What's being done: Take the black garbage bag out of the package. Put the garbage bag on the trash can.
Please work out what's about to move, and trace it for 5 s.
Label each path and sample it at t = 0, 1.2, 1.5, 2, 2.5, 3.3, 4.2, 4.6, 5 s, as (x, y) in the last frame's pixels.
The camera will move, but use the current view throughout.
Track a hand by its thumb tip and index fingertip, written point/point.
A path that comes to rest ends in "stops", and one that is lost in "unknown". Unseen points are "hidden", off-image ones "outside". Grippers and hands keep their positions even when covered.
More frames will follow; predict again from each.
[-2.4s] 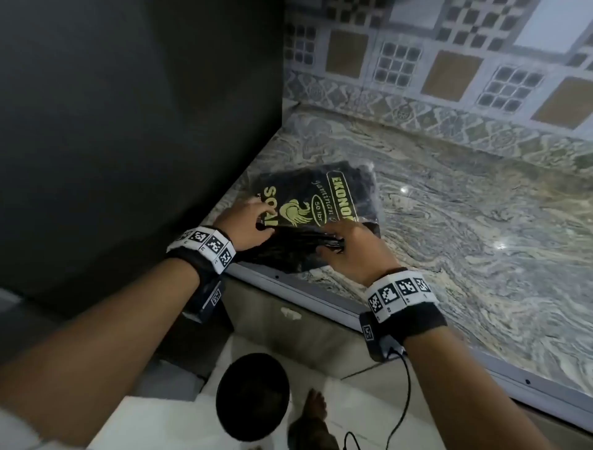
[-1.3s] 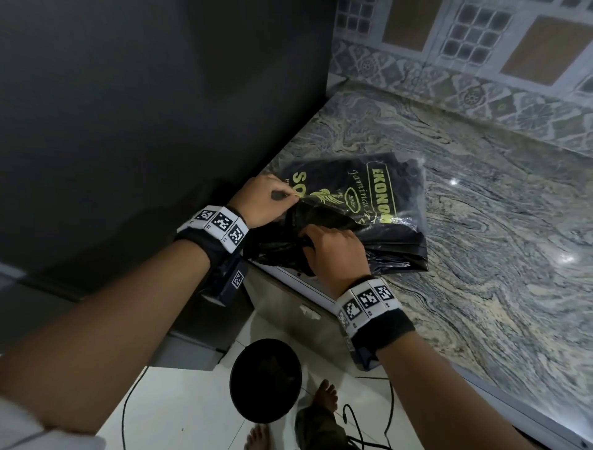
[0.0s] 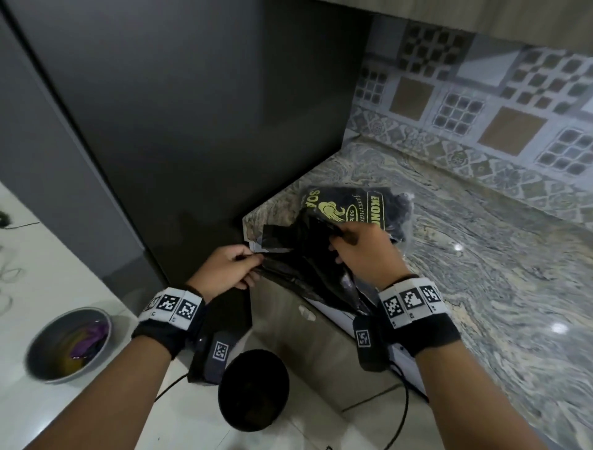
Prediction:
black garbage bag: (310, 260) (219, 346) (224, 359) (222, 345) (245, 363) (243, 369) (249, 389) stops
left hand: (263, 255)/(263, 265) (117, 365)/(115, 378) (139, 390)/(136, 403) (193, 382)/(194, 392) (210, 389)/(212, 396) (232, 394)/(230, 400) (224, 431)/(214, 440) (222, 432)/(216, 445) (208, 420)/(203, 427)
right hand: (333, 237)/(326, 237) (239, 289)/(249, 283) (258, 305)/(262, 310) (249, 310)/(262, 315) (266, 313)/(255, 314) (266, 338)/(267, 338) (274, 345)/(277, 351) (278, 356)/(275, 357) (269, 349)/(272, 344)

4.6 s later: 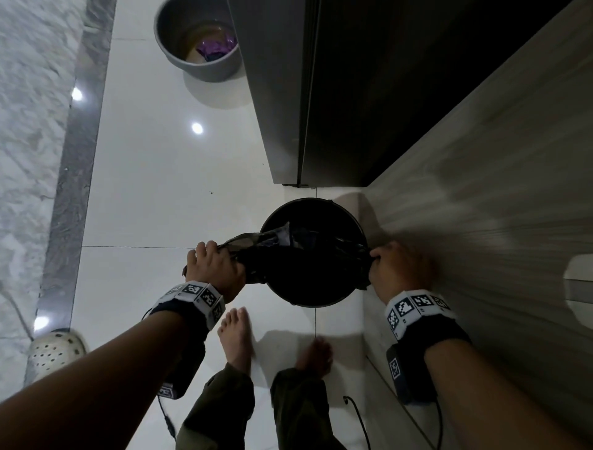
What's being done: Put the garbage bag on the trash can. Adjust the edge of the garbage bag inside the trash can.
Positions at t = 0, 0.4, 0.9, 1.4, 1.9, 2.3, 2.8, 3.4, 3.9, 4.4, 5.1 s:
black garbage bag: (304, 257) (302, 249) (303, 236) (299, 233) (300, 233) (303, 229) (307, 223) (312, 237) (310, 245) stops
left hand: (237, 259)/(226, 261) (239, 230)/(231, 229) (250, 230)/(246, 202) (258, 212)/(249, 199) (251, 206)/(249, 193) (252, 206)/(250, 193) (270, 199)/(264, 197) (272, 232)/(267, 242) (266, 273)/(253, 242) (278, 288)/(279, 267) (258, 280)/(266, 275)
right hand: (377, 259)/(370, 254) (371, 236)/(380, 234) (380, 227)/(367, 219) (354, 217)/(363, 216) (337, 229)/(342, 232) (360, 223)/(345, 221) (346, 203)/(352, 205) (362, 255)/(360, 264) (352, 286)/(368, 256) (349, 283)/(357, 278) (365, 297)/(357, 289)

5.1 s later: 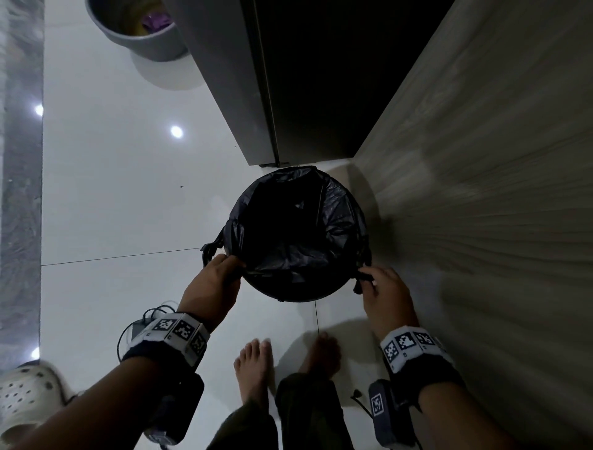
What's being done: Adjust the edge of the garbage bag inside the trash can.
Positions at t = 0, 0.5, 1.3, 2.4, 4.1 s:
left hand: (235, 277)/(244, 269) (239, 292)/(244, 286) (250, 296)/(255, 296) (255, 245)/(232, 248) (298, 284)/(296, 281)
right hand: (368, 280)/(357, 272) (341, 289)/(342, 272) (353, 287)/(352, 289) (371, 231)/(367, 241) (335, 260)/(340, 247)

